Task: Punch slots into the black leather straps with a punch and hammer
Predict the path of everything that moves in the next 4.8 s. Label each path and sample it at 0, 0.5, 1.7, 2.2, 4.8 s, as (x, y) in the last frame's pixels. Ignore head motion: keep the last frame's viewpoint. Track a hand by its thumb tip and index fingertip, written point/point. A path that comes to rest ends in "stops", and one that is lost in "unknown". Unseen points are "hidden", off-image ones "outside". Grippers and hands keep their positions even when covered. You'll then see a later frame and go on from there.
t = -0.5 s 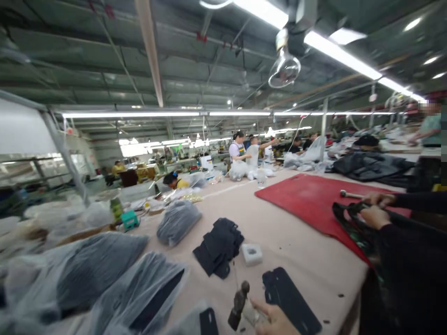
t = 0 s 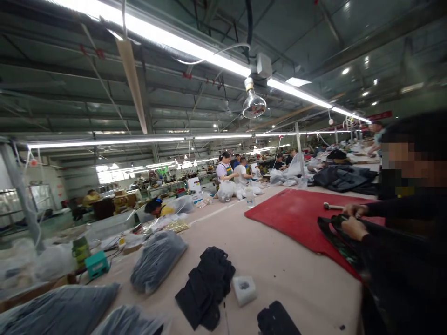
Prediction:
black leather strap: hidden hidden outside (208, 315) hidden

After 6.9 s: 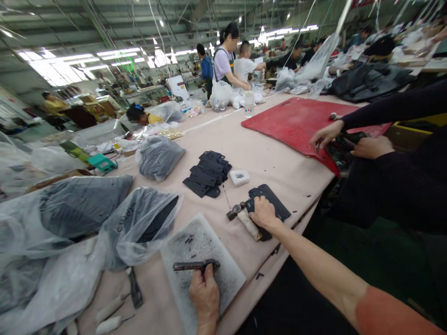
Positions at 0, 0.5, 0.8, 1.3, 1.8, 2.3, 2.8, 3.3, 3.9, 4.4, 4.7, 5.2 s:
steel slot punch: (196, 265) (189, 272) (184, 277) (176, 286) (198, 261) (201, 258) (198, 266) (195, 258) (202, 256) (200, 257) (200, 255) (202, 253)
black leather strap: hidden hidden (257, 203) (221, 265) (226, 272) (229, 272) (228, 278) stops
right hand: (254, 213)/(255, 203) (254, 206)/(248, 204) (268, 196)/(261, 197) (238, 271)/(245, 270) (239, 268)/(240, 261) (226, 254)/(224, 247) (226, 259)/(223, 253) stops

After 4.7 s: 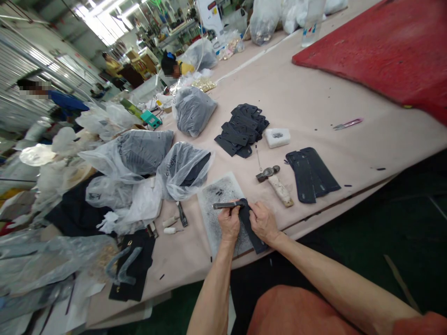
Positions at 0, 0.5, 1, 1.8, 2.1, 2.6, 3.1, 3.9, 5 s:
ball-peen hammer with wrapped handle: (277, 185) (277, 185) (277, 185) (273, 182) (260, 161) (235, 183) (244, 198) (278, 186) (278, 186)
steel slot punch: (226, 205) (228, 203) (237, 199) (241, 197) (240, 196) (241, 196) (241, 199) (236, 200) (226, 209)
black leather strap: (252, 226) (252, 227) (254, 229) (254, 229) (254, 229) (254, 229) (254, 229) (253, 230) (239, 202)
right hand: (252, 212)/(247, 205) (252, 211)/(247, 205) (256, 210)/(251, 204) (269, 190)/(267, 179) (259, 197)/(250, 158) (250, 212)/(225, 183) (263, 215)/(240, 197) (250, 212)/(251, 210) (254, 210)/(251, 206)

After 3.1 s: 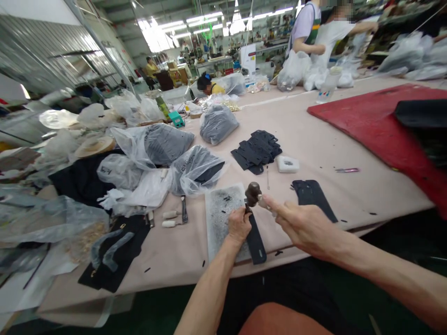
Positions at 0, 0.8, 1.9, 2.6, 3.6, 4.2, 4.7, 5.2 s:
ball-peen hammer with wrapped handle: (263, 201) (283, 206) (283, 206) (283, 206) (283, 206) (282, 205) (296, 176) (289, 174)
steel slot punch: (247, 208) (242, 208) (233, 213) (236, 215) (246, 215) (247, 214) (250, 212) (246, 212)
black leather strap: (255, 239) (254, 240) (246, 211) (246, 205) stops
right hand: (281, 216)/(265, 196) (253, 223)/(253, 221) (258, 222)/(255, 218) (255, 226)/(251, 218) (254, 226)/(251, 218) (280, 215)/(283, 206) (290, 202)/(295, 172) (289, 211)/(280, 176)

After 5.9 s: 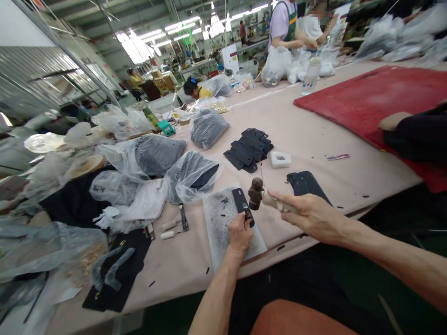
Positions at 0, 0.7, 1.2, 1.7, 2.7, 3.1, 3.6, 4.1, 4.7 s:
ball-peen hammer with wrapped handle: (269, 199) (280, 204) stops
steel slot punch: (247, 213) (243, 214) (228, 212) (229, 217) (231, 219) (232, 219) (227, 223) (220, 223) (218, 220)
black leather strap: (242, 206) (245, 205) (245, 210) (250, 212) (254, 212) (254, 210) (248, 212) (245, 220) (246, 220)
left hand: (247, 220)/(250, 218) (245, 219)/(248, 217) (238, 217)/(240, 217) (239, 221)/(241, 219) (244, 217)/(243, 218) (243, 215)/(244, 218) (238, 218)/(238, 222) (233, 220)/(235, 220) (233, 218)/(235, 215)
right hand: (283, 216)/(270, 195) (255, 219)/(251, 215) (257, 223)/(253, 218) (259, 227)/(261, 225) (261, 235)/(254, 214) (261, 233)/(257, 220) (261, 232)/(259, 235) (258, 234)/(259, 236) (251, 242)/(249, 231)

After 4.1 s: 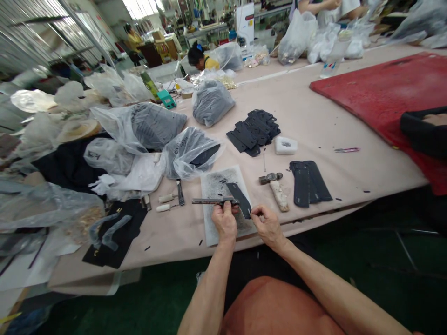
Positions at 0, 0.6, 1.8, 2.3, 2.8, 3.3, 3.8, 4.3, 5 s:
steel slot punch: (215, 201) (214, 198) (198, 195) (222, 200) (227, 202) (228, 206) (228, 206) (232, 205) (235, 203)
black leather strap: (241, 200) (243, 199) (259, 183) (255, 192) (249, 192) (244, 191) stops
left hand: (229, 199)/(231, 199) (229, 197)/(232, 194) (215, 190)/(219, 185) (231, 203)/(235, 202) (236, 207)/(239, 204) (239, 206)/(241, 204) (241, 207)/(242, 202) (242, 206)/(244, 203) (243, 205)/(246, 202)
right hand: (252, 214)/(253, 216) (245, 221)/(244, 210) (250, 202)/(241, 203) (253, 213)/(243, 213) (252, 196)/(252, 199) (247, 195)/(251, 197) stops

